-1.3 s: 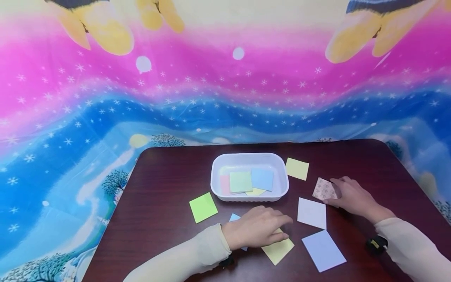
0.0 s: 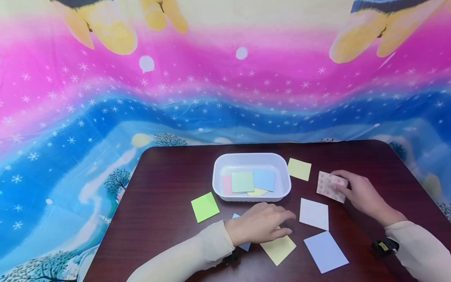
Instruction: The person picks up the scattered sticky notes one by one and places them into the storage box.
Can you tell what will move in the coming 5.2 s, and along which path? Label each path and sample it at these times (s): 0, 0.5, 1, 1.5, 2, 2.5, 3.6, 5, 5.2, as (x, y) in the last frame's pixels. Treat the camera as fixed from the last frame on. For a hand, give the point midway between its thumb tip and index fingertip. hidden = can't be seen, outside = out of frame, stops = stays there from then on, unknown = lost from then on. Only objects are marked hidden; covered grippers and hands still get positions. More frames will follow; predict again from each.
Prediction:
pink patterned sticky note pad: (332, 187) (330, 184) (327, 184) (324, 183) (319, 182) (311, 181) (290, 177) (263, 180) (263, 181)
left hand: (296, 226) (294, 219) (290, 211) (284, 207) (279, 204) (271, 200) (248, 194) (239, 192) (239, 192)
right hand: (336, 181) (334, 178) (331, 178) (327, 177) (322, 176) (314, 174) (293, 170) (264, 175) (265, 176)

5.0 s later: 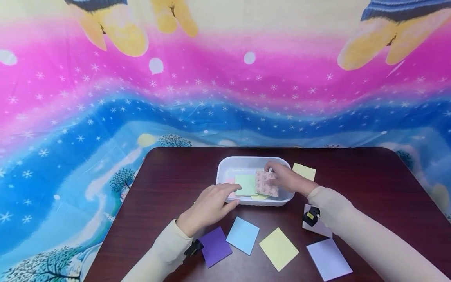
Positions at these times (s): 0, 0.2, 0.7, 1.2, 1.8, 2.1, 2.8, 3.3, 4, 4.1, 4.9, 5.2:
left hand: (243, 195) (243, 195) (244, 195) (244, 194) (250, 196) (253, 196) (259, 202) (252, 204) (233, 198) (229, 197) (211, 196) (210, 199)
right hand: (268, 179) (269, 180) (269, 182) (267, 179) (269, 181) (274, 182) (280, 191) (275, 196) (266, 203) (265, 204) (253, 208) (247, 209)

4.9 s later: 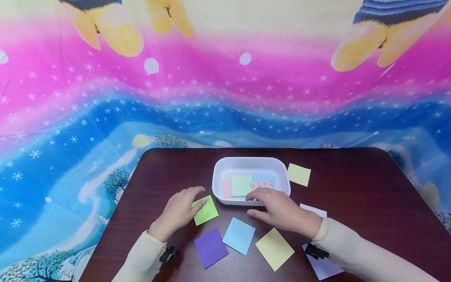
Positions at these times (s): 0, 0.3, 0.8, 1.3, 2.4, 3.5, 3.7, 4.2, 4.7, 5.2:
bright green sticky note pad: (204, 210) (204, 210) (206, 209) (204, 210) (202, 207) (196, 189) (198, 186) (205, 182) (220, 177) (232, 179)
left hand: (207, 197) (206, 200) (205, 209) (203, 213) (200, 203) (194, 187) (196, 184) (203, 180) (216, 176) (230, 177)
right hand: (249, 208) (243, 209) (236, 214) (232, 215) (233, 215) (234, 207) (236, 206) (242, 203) (251, 199) (254, 197)

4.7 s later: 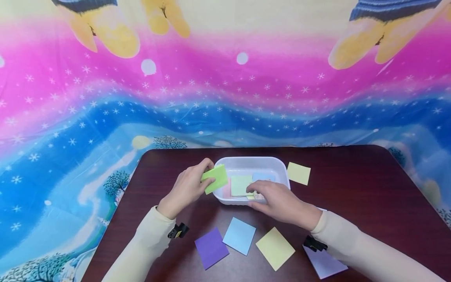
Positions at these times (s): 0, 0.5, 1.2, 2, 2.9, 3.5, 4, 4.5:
bright green sticky note pad: (214, 179) (227, 180) (245, 188) stops
left hand: (215, 176) (229, 177) (243, 183) (246, 179) (256, 185) (269, 189) (278, 193) (280, 196)
right hand: (250, 199) (254, 197) (257, 195) (260, 193) (275, 184) (291, 173) (298, 167) (299, 169)

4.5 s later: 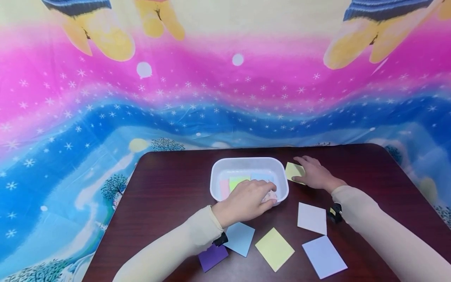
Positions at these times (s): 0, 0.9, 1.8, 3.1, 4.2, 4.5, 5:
pale yellow sticky note pad: (296, 173) (298, 175) (303, 175) (292, 168) (263, 183) (261, 187) (261, 186)
left hand: (278, 196) (277, 199) (285, 205) (275, 202) (258, 195) (255, 195) (253, 195)
right hand: (297, 169) (302, 175) (308, 168) (296, 162) (266, 179) stops

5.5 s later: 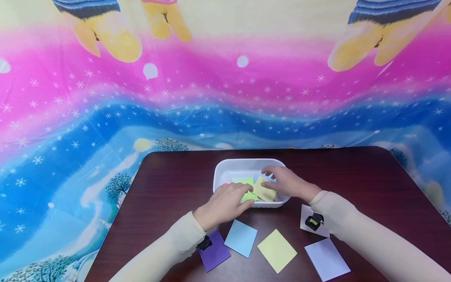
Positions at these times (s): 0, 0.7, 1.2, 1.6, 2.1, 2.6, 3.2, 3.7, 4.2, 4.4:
dark purple sticky note pad: (214, 251) (214, 251) (214, 251) (214, 251) (214, 251) (214, 251) (213, 249) (212, 246) (202, 239) (201, 237)
left hand: (255, 196) (252, 199) (245, 204) (238, 205) (225, 217) (219, 233) (217, 246) (216, 242) (208, 232) (204, 230)
right hand: (264, 180) (261, 189) (259, 199) (255, 207) (252, 215) (252, 218) (251, 217) (250, 218) (246, 219) (245, 217)

